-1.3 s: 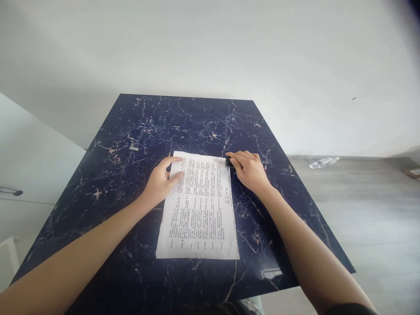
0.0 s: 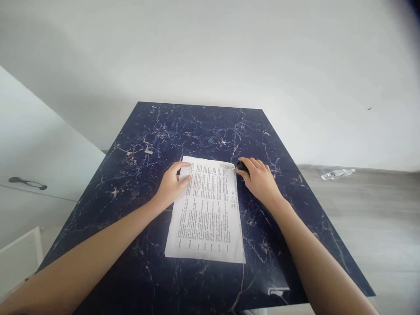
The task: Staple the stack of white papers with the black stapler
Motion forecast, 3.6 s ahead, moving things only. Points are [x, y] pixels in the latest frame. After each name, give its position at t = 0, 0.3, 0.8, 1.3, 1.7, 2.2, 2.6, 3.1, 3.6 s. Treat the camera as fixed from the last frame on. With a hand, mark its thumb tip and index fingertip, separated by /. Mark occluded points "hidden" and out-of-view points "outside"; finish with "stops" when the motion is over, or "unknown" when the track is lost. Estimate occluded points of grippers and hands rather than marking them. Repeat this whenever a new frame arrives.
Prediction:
black stapler: [243, 167] [250, 164] [254, 166] [224, 175] [212, 185] stops
left hand: [190, 176]/[192, 166] [187, 176]/[191, 167] [192, 194]/[208, 197] [206, 198]/[206, 193] [205, 196]/[198, 182] [203, 194]/[201, 181] [187, 173]/[193, 174] [182, 167]/[190, 169] [185, 168]/[192, 170]
right hand: [239, 169]/[237, 160] [246, 164]/[245, 156] [254, 169]/[258, 167] [229, 177]/[228, 173] [217, 186]/[212, 183] [241, 165]/[233, 171] [229, 173]/[222, 178] [229, 175]/[221, 179] [230, 176]/[222, 181]

